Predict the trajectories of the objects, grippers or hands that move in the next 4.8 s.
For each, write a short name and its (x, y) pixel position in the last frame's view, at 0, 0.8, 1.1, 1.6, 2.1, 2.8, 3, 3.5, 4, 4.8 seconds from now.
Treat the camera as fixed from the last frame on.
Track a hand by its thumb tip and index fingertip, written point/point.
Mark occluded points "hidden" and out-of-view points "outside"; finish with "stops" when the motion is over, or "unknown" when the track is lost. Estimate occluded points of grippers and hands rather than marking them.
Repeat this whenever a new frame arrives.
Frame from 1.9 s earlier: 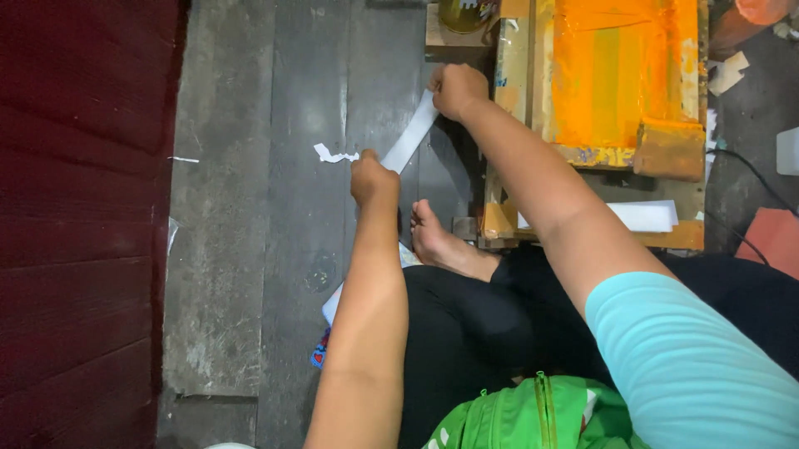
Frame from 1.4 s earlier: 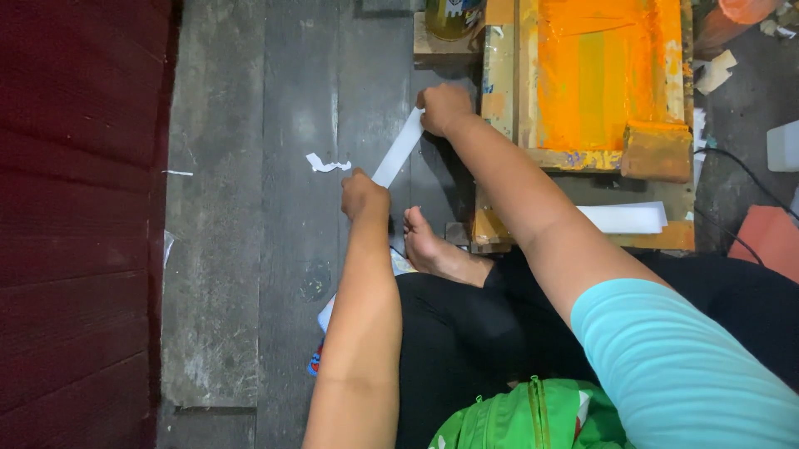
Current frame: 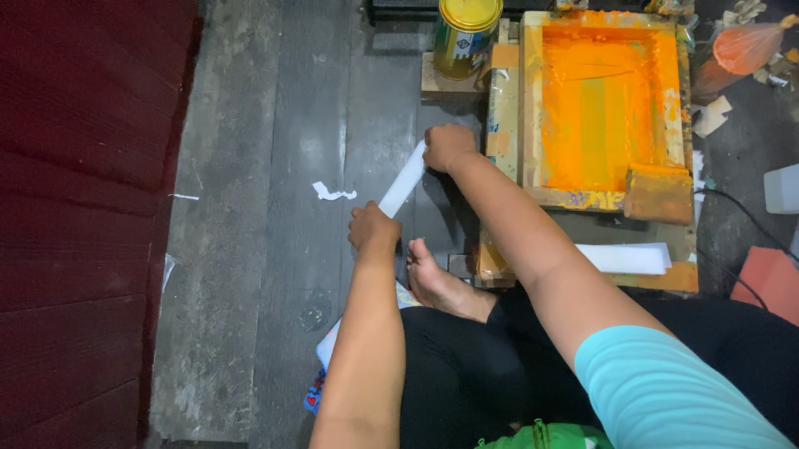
translucent white plastic strip: (402, 182) (401, 189) (401, 187) (400, 188) (400, 187) (416, 187) (422, 191) (422, 208) stops
left hand: (387, 227)/(371, 210) (388, 230)/(371, 214) (388, 229)/(370, 213) (387, 229)/(367, 211) (385, 226)/(370, 214) (399, 188)/(361, 182) (408, 182)/(374, 170) (556, 286)/(549, 226) (526, 280)/(523, 236) (524, 273)/(517, 243)
right hand: (426, 151)/(432, 144) (425, 155)/(429, 150) (425, 156)/(429, 150) (425, 155)/(428, 148) (425, 153)/(428, 147) (434, 208)/(427, 182) (490, 246)/(481, 220) (627, 275)/(619, 230) (584, 276)/(576, 238) (594, 268)/(582, 243)

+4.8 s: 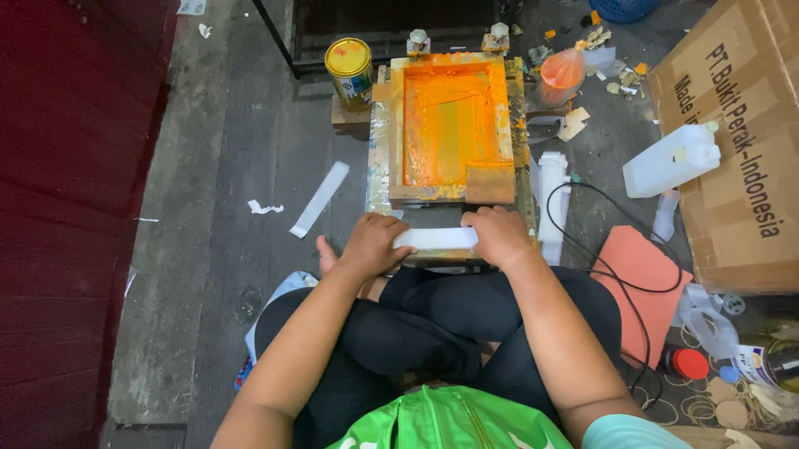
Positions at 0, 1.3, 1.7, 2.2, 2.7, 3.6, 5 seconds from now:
translucent white plastic strip: (437, 237) (442, 229) (450, 219) (442, 198) (442, 202) (477, 228) (461, 220)
left hand: (413, 251)/(408, 227) (409, 240)/(407, 214) (404, 222)/(397, 209) (385, 209)/(380, 200) (385, 209)/(380, 201) (423, 232)/(417, 221) (401, 216)/(395, 209)
right hand: (476, 245)/(466, 225) (475, 236)/(468, 213) (480, 227)/(478, 199) (487, 195)/(491, 191) (468, 206)/(471, 207) (435, 232)/(429, 216) (446, 223)/(439, 208)

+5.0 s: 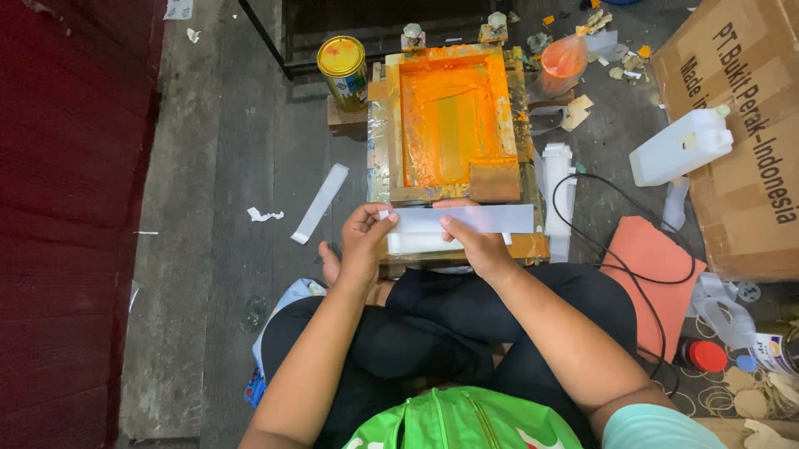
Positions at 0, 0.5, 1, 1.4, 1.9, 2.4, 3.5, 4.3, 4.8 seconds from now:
translucent white plastic strip: (457, 220) (440, 215) (419, 211) (412, 209) (408, 209) (407, 204) (374, 227) stops
left hand: (397, 215)/(391, 208) (379, 212)/(378, 203) (358, 207)/(357, 198) (351, 203)/(349, 193) (349, 201)/(347, 191) (343, 201)/(351, 180) (419, 232)/(419, 206) (422, 234)/(421, 214) (419, 227)/(418, 214)
right hand: (443, 221)/(436, 206) (449, 217)/(443, 199) (455, 212)/(449, 195) (458, 211)/(452, 194) (467, 211)/(457, 193) (470, 209)/(463, 193) (435, 234)/(430, 219) (428, 236)/(426, 236) (434, 234)/(431, 235)

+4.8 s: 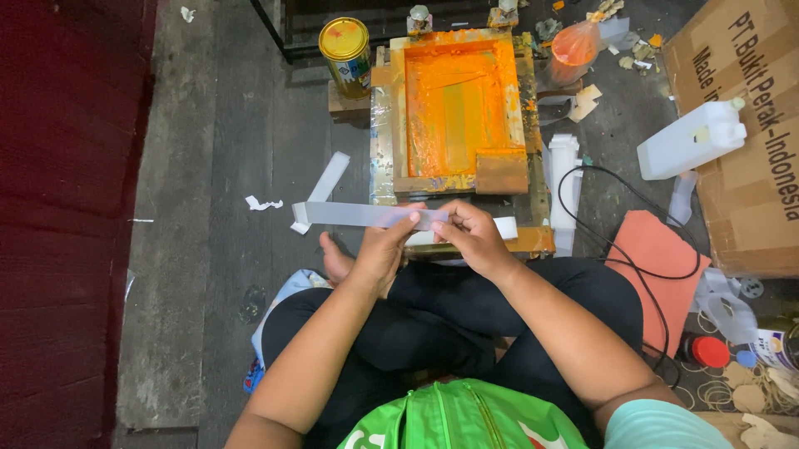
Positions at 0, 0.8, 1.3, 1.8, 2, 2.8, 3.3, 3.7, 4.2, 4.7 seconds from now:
translucent white plastic strip: (371, 216) (378, 212) (392, 203) (407, 194) (411, 193) (416, 188) (428, 196) (451, 213) (452, 216) (439, 199)
left hand: (421, 217)/(420, 204) (406, 210)/(407, 197) (381, 197)/(382, 184) (364, 190)/(366, 180) (360, 189)/(361, 181) (355, 191)/(355, 182) (365, 206)/(367, 200) (389, 242)/(395, 209) (386, 229)/(392, 212) (386, 211)/(378, 199)
right hand: (436, 224)/(433, 225) (443, 217)/(443, 220) (458, 206)/(458, 208) (473, 196)/(471, 193) (475, 195)/(476, 189) (478, 194)/(477, 185) (498, 198)/(493, 190) (521, 211)/(507, 205) (509, 213)/(509, 205) (496, 190)/(497, 165)

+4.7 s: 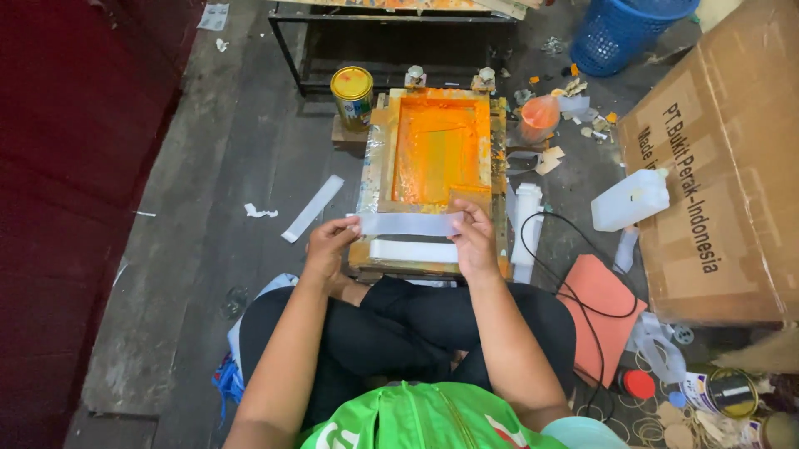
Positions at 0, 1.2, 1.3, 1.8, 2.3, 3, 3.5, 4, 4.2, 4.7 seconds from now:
translucent white plastic strip: (406, 223) (439, 248) (441, 249) (437, 250) (432, 242) (420, 239) (399, 233) (384, 230) (379, 228) (375, 223)
left hand: (358, 229)/(353, 218) (384, 252)/(386, 240) (387, 256)/(389, 243) (386, 255)/(387, 243) (380, 241)/(378, 231) (372, 231)/(364, 223) (352, 221)/(345, 215) (336, 214)/(325, 206) (329, 216)/(318, 207) (327, 214)/(314, 202)
right hand: (454, 221)/(458, 200) (394, 243)/(390, 228) (393, 244)/(389, 229) (391, 246)/(388, 232) (400, 239)/(397, 226) (403, 237)/(402, 222) (406, 235)/(405, 221) (406, 235)/(406, 221) (407, 234)/(407, 221) (417, 229)/(417, 216)

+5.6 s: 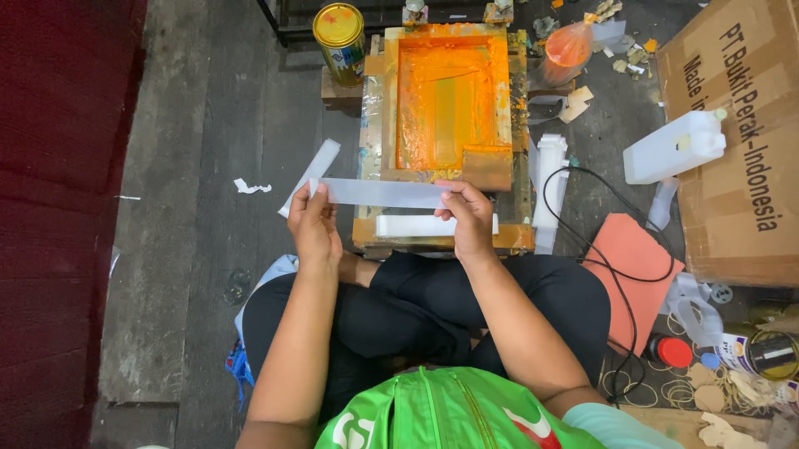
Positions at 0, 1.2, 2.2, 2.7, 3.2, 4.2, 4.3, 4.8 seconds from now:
translucent white plastic strip: (380, 193) (369, 211) (361, 219) (370, 216) (368, 212) (394, 202) (396, 203) (416, 201)
left hand: (322, 185)/(315, 180) (394, 214)/(393, 182) (402, 214)/(410, 195) (400, 211)/(412, 198) (384, 202)/(399, 190) (354, 183)/(375, 178) (355, 184)/(376, 178) (360, 187)/(373, 178)
right hand: (445, 193)/(439, 180) (414, 211)/(407, 199) (396, 224)/(399, 227) (403, 221)/(405, 226) (416, 218)/(419, 225) (450, 206)/(450, 212) (452, 205)/(453, 211) (471, 209)/(470, 203)

